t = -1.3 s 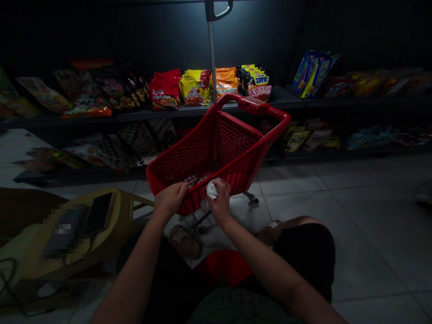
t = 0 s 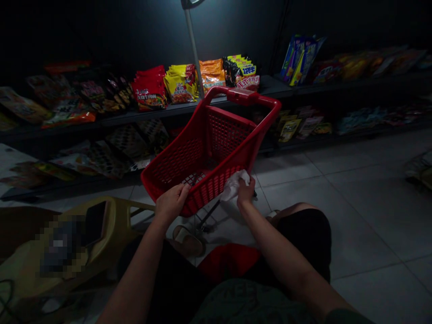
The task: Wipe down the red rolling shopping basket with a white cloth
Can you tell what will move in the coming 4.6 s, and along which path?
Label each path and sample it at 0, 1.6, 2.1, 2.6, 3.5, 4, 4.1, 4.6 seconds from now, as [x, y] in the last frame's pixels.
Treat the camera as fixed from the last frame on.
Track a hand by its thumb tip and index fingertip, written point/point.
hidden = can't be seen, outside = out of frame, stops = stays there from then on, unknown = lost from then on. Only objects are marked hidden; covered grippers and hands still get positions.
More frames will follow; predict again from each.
white cloth: [234, 185] [231, 198] [228, 199] hidden hidden [225, 190] [213, 195] [219, 192]
right hand: [236, 182]/[239, 178] [238, 189]/[239, 188] [231, 192]/[233, 190] unknown

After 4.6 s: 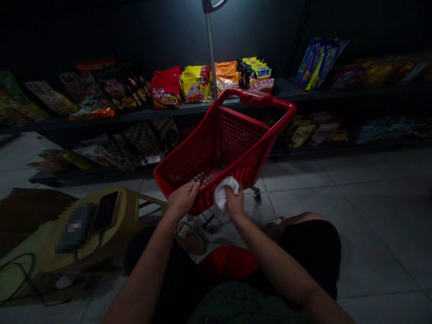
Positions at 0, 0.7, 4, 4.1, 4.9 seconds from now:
white cloth: [225, 193] [225, 201] hidden hidden [233, 185]

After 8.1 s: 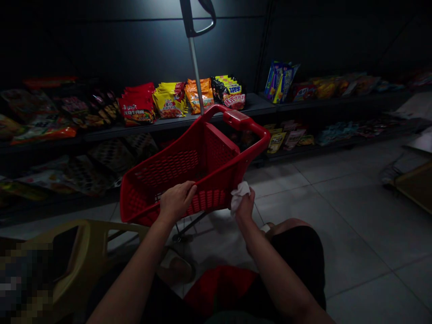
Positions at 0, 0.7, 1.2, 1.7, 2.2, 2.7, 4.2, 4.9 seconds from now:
red rolling shopping basket: [196, 173] [187, 180] [181, 187] [178, 190] [175, 188] [183, 182] [183, 181] [186, 174]
white cloth: [239, 196] [239, 182] [243, 174] [242, 178] [261, 179] [244, 205] [222, 186] [234, 172]
left hand: [195, 187]/[193, 185] [187, 196]/[186, 193] [182, 202]/[183, 199] [176, 205]/[178, 201] [163, 203]/[168, 203] [153, 191]/[161, 190] [148, 197]/[157, 207] [154, 226]/[165, 215]
right hand: [244, 192]/[244, 185] [240, 185]/[240, 176] [241, 178]/[237, 168] [243, 183]/[234, 173] [261, 181]/[256, 172] [248, 206]/[239, 189] [228, 187]/[217, 175] [241, 176]/[233, 162]

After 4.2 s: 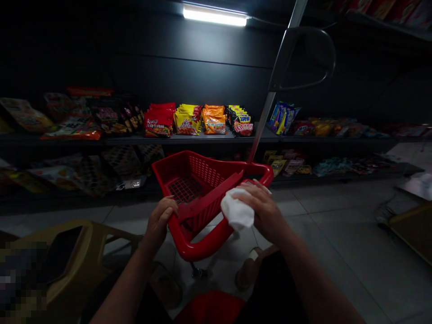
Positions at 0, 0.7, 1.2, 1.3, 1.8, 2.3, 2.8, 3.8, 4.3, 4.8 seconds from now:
white cloth: [238, 208] [247, 197] [261, 184] [260, 190] [239, 173] [215, 190] [207, 202] [212, 193] [248, 188] [263, 188]
left hand: [171, 208]/[175, 218] [180, 235]/[189, 227] [176, 231]/[180, 237] [170, 230]/[173, 237] [164, 229]/[171, 238] [161, 229]/[169, 238] [166, 232]/[175, 237] [164, 230]/[173, 236] [155, 230]/[163, 236] [152, 230]/[161, 224]
right hand: [243, 209]/[234, 198] [253, 201]/[248, 188] [266, 186]/[261, 177] [262, 192]/[256, 181] [244, 170]/[246, 172] [224, 186]/[216, 188] [213, 192]/[204, 197] [223, 181]/[215, 186] [265, 194]/[249, 189] [273, 198]/[266, 185]

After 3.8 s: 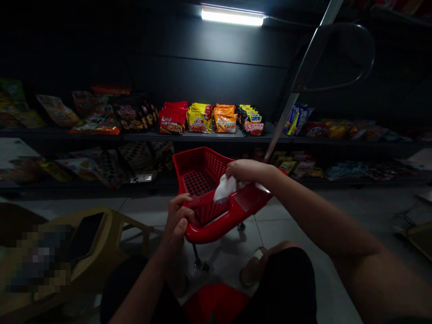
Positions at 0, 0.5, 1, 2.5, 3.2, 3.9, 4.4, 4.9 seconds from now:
white cloth: [225, 188] [262, 184] [276, 185] [239, 207] [209, 216] [239, 232] [215, 245] [208, 242]
left hand: [184, 218]/[190, 225] [176, 218]/[181, 224] [174, 217]/[181, 212] [187, 224]/[192, 218] [184, 225]/[188, 220] [187, 224]/[191, 219] [184, 223]/[188, 219] [183, 221]/[188, 217]
right hand: [235, 177]/[228, 182] [279, 191]/[263, 186] [286, 195]/[279, 182] [243, 223]/[240, 209] [227, 236]/[212, 237] [238, 233]/[241, 222] [252, 224]/[235, 219] [236, 225]/[230, 218]

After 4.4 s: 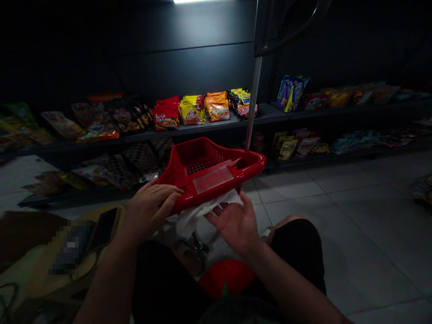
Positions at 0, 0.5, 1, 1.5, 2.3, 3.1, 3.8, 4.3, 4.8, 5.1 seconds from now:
red rolling shopping basket: [206, 176] [205, 176] [204, 176] [204, 176] [199, 178] [199, 188] [202, 185] [205, 179] [207, 180] [210, 179]
white cloth: [205, 212] [201, 213] [217, 205] [214, 213] [236, 194] [263, 188] [245, 186] [237, 171] [236, 191] [264, 177]
left hand: [175, 197]/[181, 196] [174, 196]/[181, 194] [205, 222]/[205, 209] [210, 209]/[208, 200] [166, 189]/[161, 199] [168, 192]/[163, 202] [164, 194]/[158, 205] [164, 189]/[163, 191] [161, 187]/[163, 189] [159, 187]/[162, 188]
right hand: [239, 191]/[222, 188] [227, 196]/[220, 190] [238, 193]/[230, 187] [226, 211]/[233, 191] [238, 185]/[238, 183] [256, 191]/[266, 182] [235, 184]/[239, 175] [238, 184]/[239, 175] [244, 189]/[243, 181] [269, 188]/[261, 177]

